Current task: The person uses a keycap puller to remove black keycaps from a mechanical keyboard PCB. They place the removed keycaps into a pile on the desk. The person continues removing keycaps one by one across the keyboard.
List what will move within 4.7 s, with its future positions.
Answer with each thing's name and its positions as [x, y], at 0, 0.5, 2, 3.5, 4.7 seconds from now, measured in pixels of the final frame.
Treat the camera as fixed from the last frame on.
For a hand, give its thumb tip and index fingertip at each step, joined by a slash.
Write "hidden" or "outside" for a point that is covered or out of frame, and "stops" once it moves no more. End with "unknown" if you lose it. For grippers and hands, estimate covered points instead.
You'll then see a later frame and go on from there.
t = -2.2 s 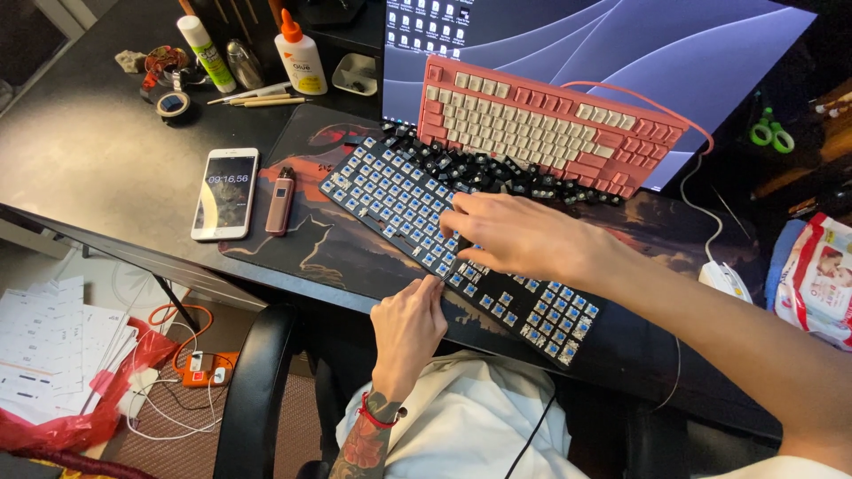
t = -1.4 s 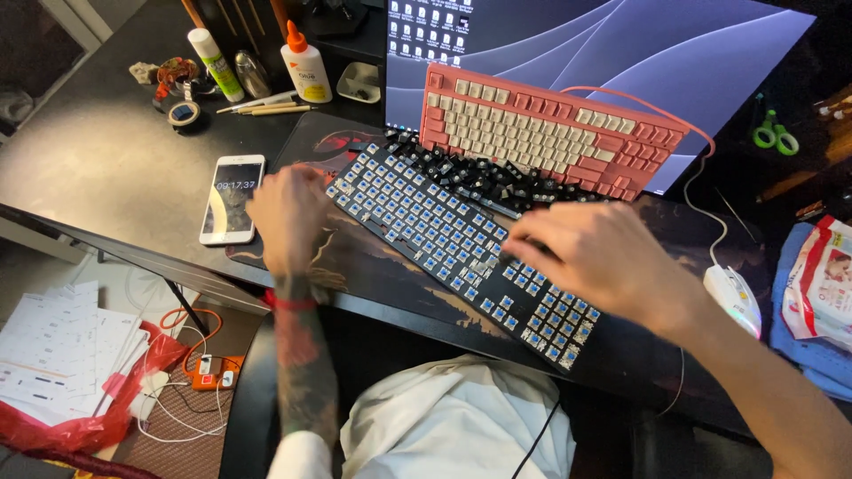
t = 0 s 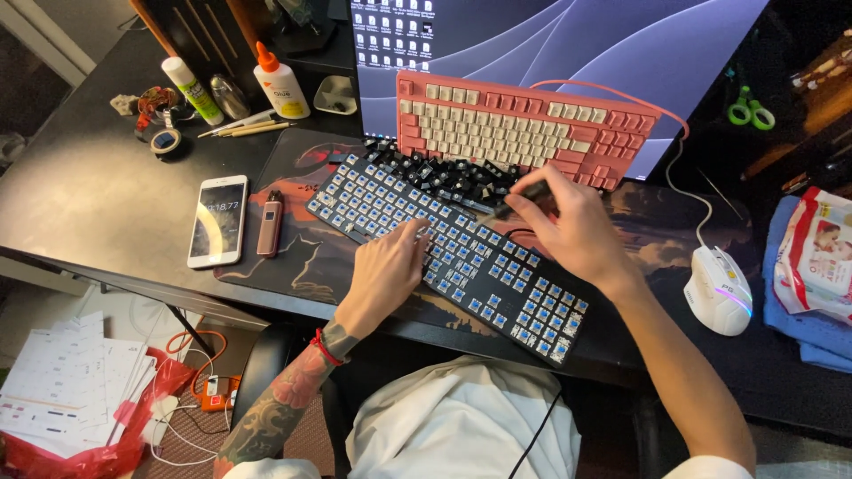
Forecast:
black keyboard with exposed blue switches: [445, 255] [445, 257] [419, 325] stops
black-handled screwdriver: [513, 204] [479, 191] [476, 229] [444, 246] [443, 252]
left hand: [425, 240]/[428, 224] [433, 230]/[427, 229] [412, 275]/[411, 271] [411, 287]/[416, 278] [412, 286]/[415, 284]
right hand: [513, 201]/[515, 198] [476, 187]/[481, 189] [480, 211]/[483, 220] [434, 234]/[451, 239] [432, 242]/[444, 243]

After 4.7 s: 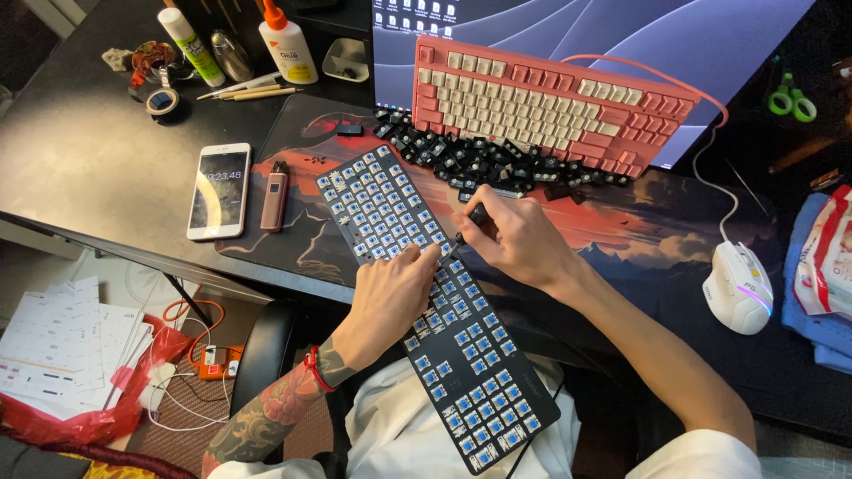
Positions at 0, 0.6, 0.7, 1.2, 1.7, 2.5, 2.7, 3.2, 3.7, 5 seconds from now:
left hand: [428, 265]/[431, 263] [420, 268]/[433, 262] [421, 268]/[432, 262] [423, 266]/[431, 265] [414, 269]/[433, 263] [416, 270]/[432, 262] [417, 268]/[435, 258] [411, 273]/[441, 250] stops
right hand: [455, 221]/[467, 222] [444, 230]/[457, 230] [449, 231]/[458, 229] [457, 215]/[479, 210] [465, 231]/[481, 223] [456, 236]/[457, 227] [468, 236]/[480, 225] [481, 227]/[469, 228] [458, 238]/[456, 239] [470, 223]/[472, 225]

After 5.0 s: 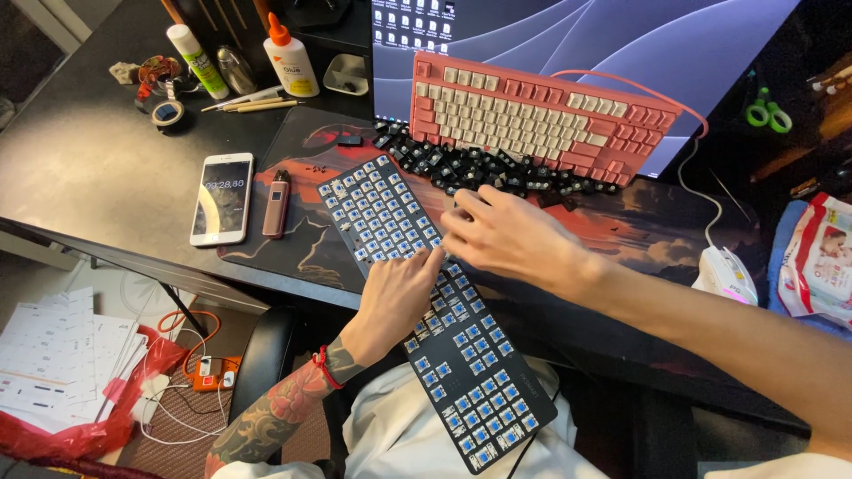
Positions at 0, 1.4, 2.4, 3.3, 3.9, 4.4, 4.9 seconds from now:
black-handled screwdriver: [458, 225] [479, 234] [468, 234] stops
right hand: [468, 231]/[470, 232] [465, 230]/[503, 237] [449, 236]/[463, 211] [447, 244]/[444, 219] [442, 239]/[444, 207] [462, 229]/[453, 204] [462, 242]/[454, 227]

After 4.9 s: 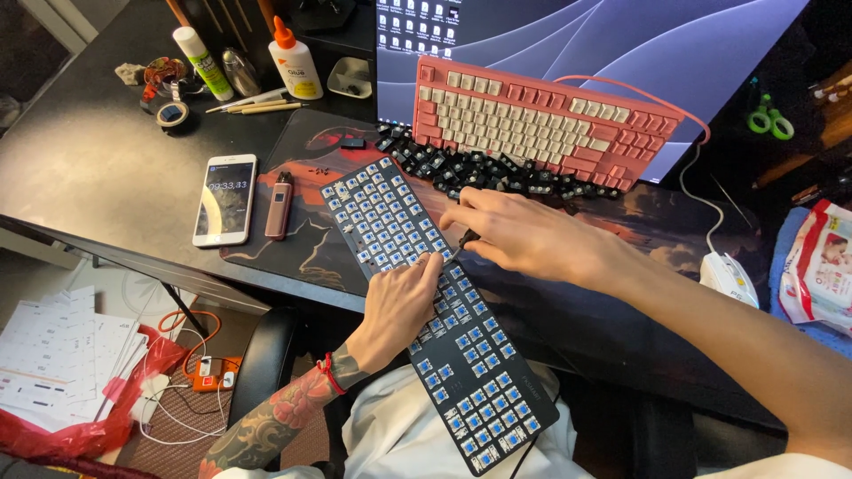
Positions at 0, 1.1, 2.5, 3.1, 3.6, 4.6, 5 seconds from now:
black-handled screwdriver: [469, 237] [481, 234] [478, 235] [484, 221] [531, 267] [572, 304] [551, 330]
left hand: [410, 288]/[435, 270] [412, 288]/[434, 274] [411, 292]/[431, 276] [408, 280]/[426, 268] [299, 186]/[297, 168] [293, 167]/[283, 168] [361, 297]/[359, 222]
right hand: [466, 247]/[458, 232] [474, 241]/[472, 240] [463, 234]/[480, 226] [491, 232]/[497, 213] [532, 275]/[537, 266] [583, 324]/[573, 296] [558, 399]/[549, 323]

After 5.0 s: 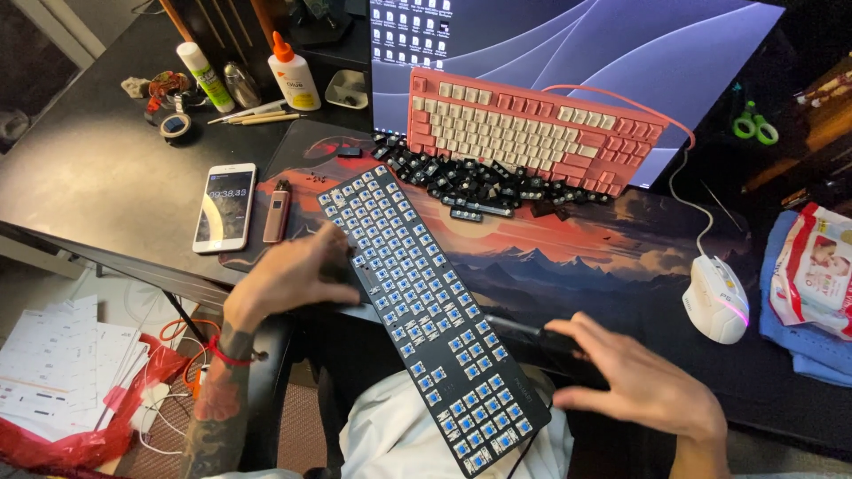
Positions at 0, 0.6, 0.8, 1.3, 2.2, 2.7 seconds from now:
black keyboard with exposed blue switches: [429, 315] [432, 311] [441, 289] [452, 268] stops
black-handled screwdriver: [546, 334] [522, 342] [534, 305] [557, 292] [567, 253] [559, 258]
left hand: [359, 303]/[357, 229] [375, 300]/[366, 250] [388, 289]/[376, 252] [401, 278]/[397, 249] [481, 283]/[481, 275] [479, 288]/[489, 285]
right hand: [553, 403]/[545, 327] [537, 433]/[522, 329] [565, 395]/[554, 307] [578, 356]/[566, 292] [581, 265]/[571, 244] [559, 256]/[555, 252]

